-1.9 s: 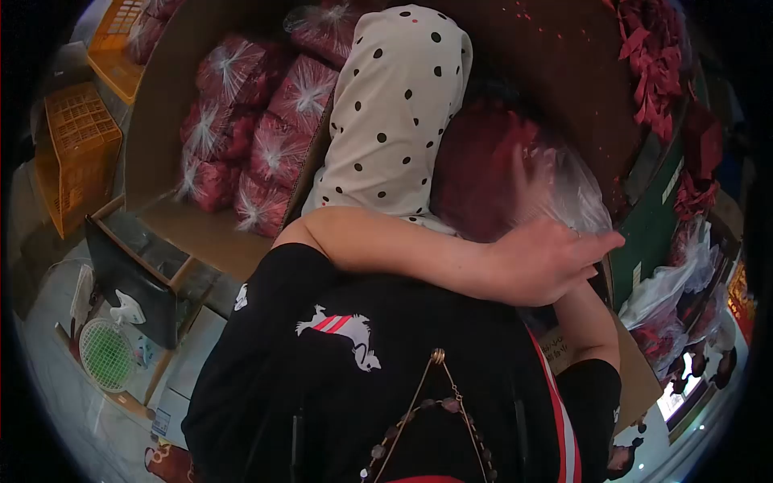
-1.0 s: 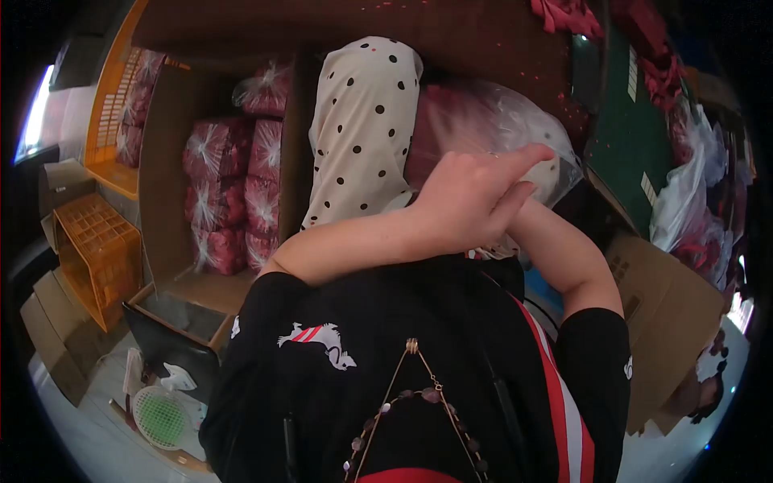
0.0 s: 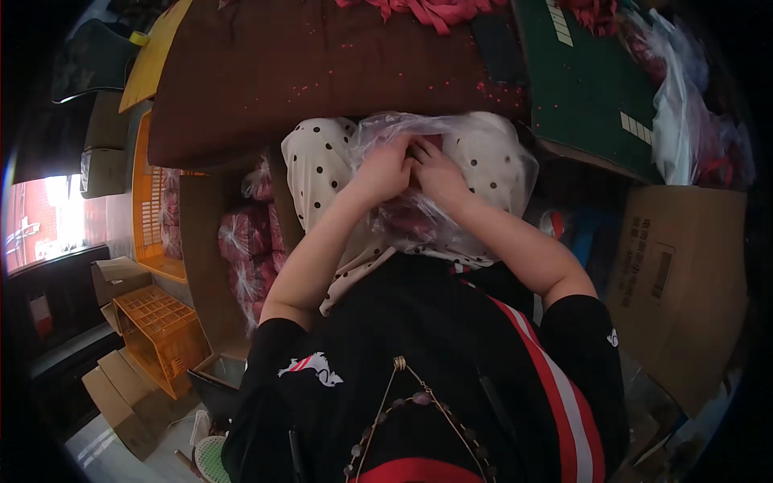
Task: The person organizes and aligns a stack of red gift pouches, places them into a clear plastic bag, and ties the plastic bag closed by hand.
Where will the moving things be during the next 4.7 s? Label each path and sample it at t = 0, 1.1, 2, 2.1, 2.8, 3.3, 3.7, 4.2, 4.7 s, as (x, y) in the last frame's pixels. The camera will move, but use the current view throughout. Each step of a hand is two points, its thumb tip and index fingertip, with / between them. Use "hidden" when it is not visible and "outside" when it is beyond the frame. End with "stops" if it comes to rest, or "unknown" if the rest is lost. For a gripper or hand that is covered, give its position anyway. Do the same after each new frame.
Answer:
clear plastic bag with red pouches: (432, 179) (446, 180) (405, 153) (403, 148) (424, 164) (421, 172) stops
left hand: (409, 159)/(412, 138) (410, 195)/(415, 153) (412, 183)/(412, 161) (417, 181)/(418, 164) (400, 205)/(413, 176) outside outside outside outside
right hand: (412, 175)/(408, 158) (510, 183)/(554, 152) (406, 172)/(393, 129) (400, 178)/(382, 134) outside outside outside outside outside

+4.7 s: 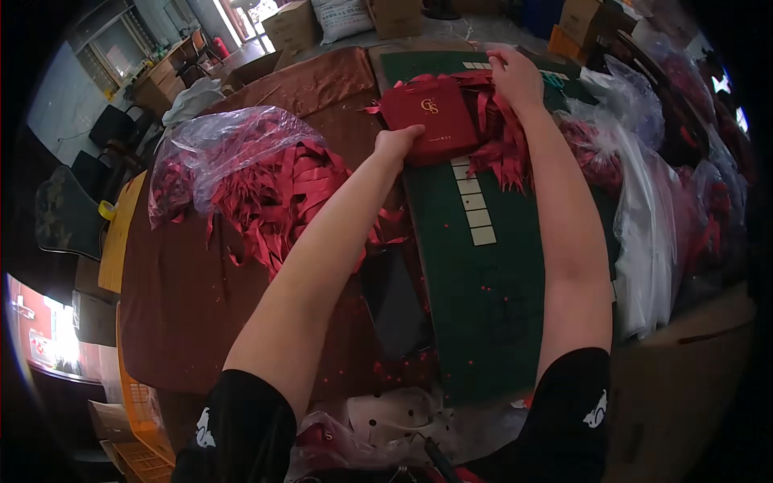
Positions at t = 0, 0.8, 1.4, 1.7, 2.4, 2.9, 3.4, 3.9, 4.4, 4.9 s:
stack of red gift pouches: (428, 120) (428, 119) (428, 120) (428, 119) (429, 121) (221, 290) (159, 368) (172, 353) (163, 342) (155, 328)
stack of red gift pouches: (495, 115) (496, 115) (500, 130) (503, 132) (536, 146) (452, 221) (271, 318) (174, 371) (191, 412) (161, 351)
left hand: (425, 126)/(407, 132) (423, 128)/(406, 140) (423, 127)/(404, 136) (423, 127)/(404, 136) (420, 136)/(390, 131) (199, 310)/(197, 270) (154, 381)/(145, 353) (167, 365)/(155, 339) (167, 360)/(148, 324) (151, 338)/(149, 320)
right hand: (493, 56)/(489, 52) (467, 99)/(480, 84) (506, 109)/(539, 103) (496, 114)/(512, 130) (549, 150)/(558, 147) (499, 226)/(450, 210) (274, 297)/(243, 325) (193, 374)/(197, 319) (222, 405)/(181, 386) (178, 355)/(191, 305)

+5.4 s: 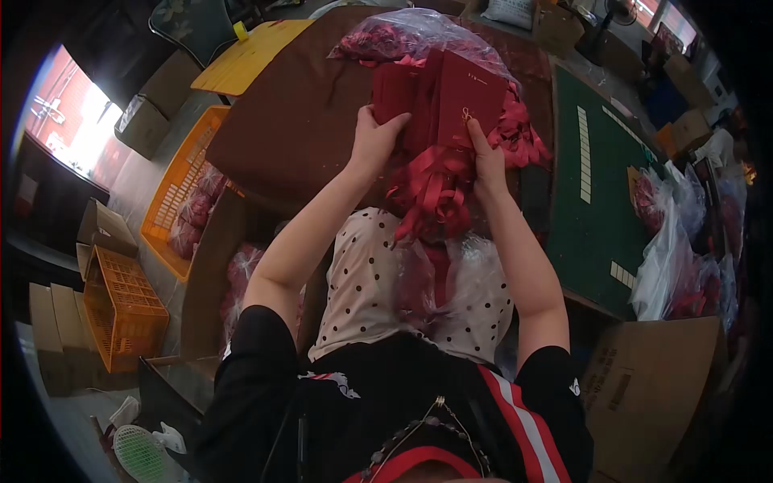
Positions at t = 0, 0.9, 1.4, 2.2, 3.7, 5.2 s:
stack of red gift pouches: (399, 97) (434, 140) (425, 132) (420, 136) (419, 142) (390, 138)
left hand: (406, 114)/(384, 106) (407, 156)/(420, 104) (411, 157)/(418, 87) (403, 168)/(418, 99) (388, 136)/(410, 87) (323, 97)/(331, 92)
right hand: (468, 121)/(463, 124) (409, 172)/(425, 189) (452, 120)/(467, 109) (446, 146)/(443, 128) (451, 151)/(453, 134) (419, 135)/(412, 92)

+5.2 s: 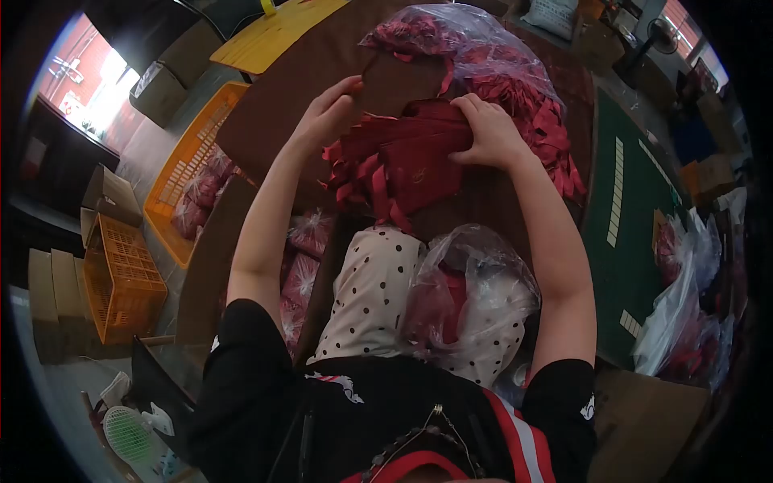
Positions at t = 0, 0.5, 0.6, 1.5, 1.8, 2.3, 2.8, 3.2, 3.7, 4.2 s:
stack of red gift pouches: (423, 153) (436, 143) (432, 146) (451, 136) (458, 134) (446, 151) (447, 149) (446, 147) (444, 154) (443, 155)
left hand: (351, 98)/(361, 89) (424, 135)/(410, 100) (392, 126)/(393, 94) (447, 140)/(439, 92) (450, 142)/(432, 83) (438, 172)/(413, 102) (438, 161)/(416, 107) (437, 163)/(418, 107) (414, 102)/(424, 106) (465, 136)/(453, 108)
right hand: (455, 155)/(454, 104) (457, 157)/(454, 94) (457, 155)/(454, 94) (471, 106)/(476, 80) (532, 115)/(501, 102) (513, 118)/(487, 102) (510, 128)/(515, 113) (467, 174)/(505, 143) (460, 170)/(492, 148) (456, 172)/(488, 153)

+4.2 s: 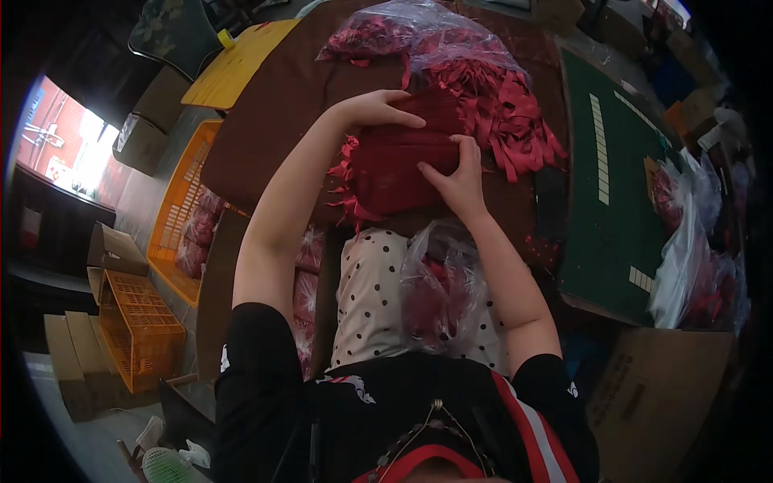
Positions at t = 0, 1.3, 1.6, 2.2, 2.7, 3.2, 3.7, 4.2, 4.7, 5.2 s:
stack of red gift pouches: (408, 151) (429, 145) (425, 150) (430, 152) (423, 152) (410, 160) (419, 154) (421, 151) (422, 148) (426, 141)
left hand: (423, 128)/(411, 102) (418, 167)/(411, 97) (414, 167)/(411, 94) (413, 169)/(411, 92) (410, 168)/(410, 91) (314, 114)/(299, 103) (388, 118)/(369, 124) (369, 91)/(382, 100) (415, 160)/(361, 84) (415, 147)/(392, 102)
right hand: (424, 165)/(451, 138) (444, 151)/(473, 122) (439, 119)/(465, 72) (481, 104)/(459, 96) (435, 155)/(429, 77) (433, 155)/(420, 101) (436, 152)/(418, 92) (441, 153)/(422, 89) (441, 149)/(417, 91) (442, 109)/(454, 74)

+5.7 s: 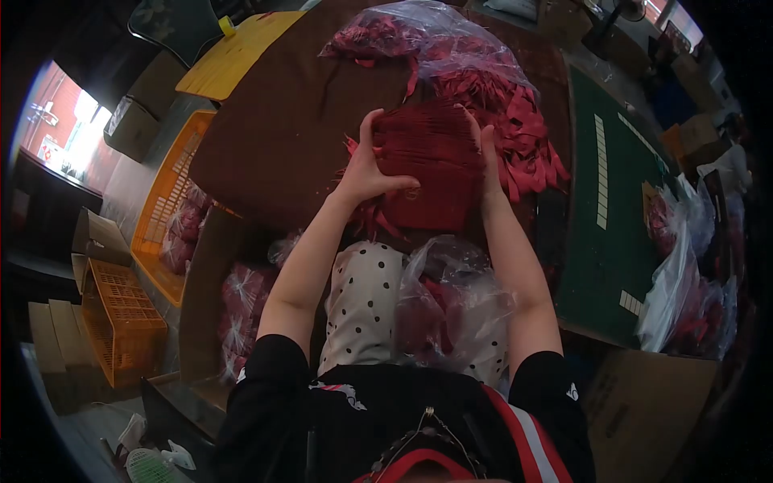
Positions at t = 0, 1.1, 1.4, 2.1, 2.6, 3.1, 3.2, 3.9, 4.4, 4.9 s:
left hand: (417, 182)/(381, 109) (423, 173)/(380, 110) (415, 170)/(371, 112) (416, 170)/(374, 113) (412, 188)/(374, 124) (409, 203)/(394, 130) (411, 199)/(395, 129) (426, 194)/(395, 110) (393, 104)/(405, 98) (408, 168)/(381, 107)
right hand: (495, 120)/(457, 104) (497, 112)/(463, 98) (456, 122)/(453, 96) (450, 81)/(439, 69) (497, 149)/(456, 119) (444, 207)/(478, 116) (443, 198)/(476, 113) (450, 205)/(483, 126) (451, 196)/(478, 125) (449, 193)/(483, 116)

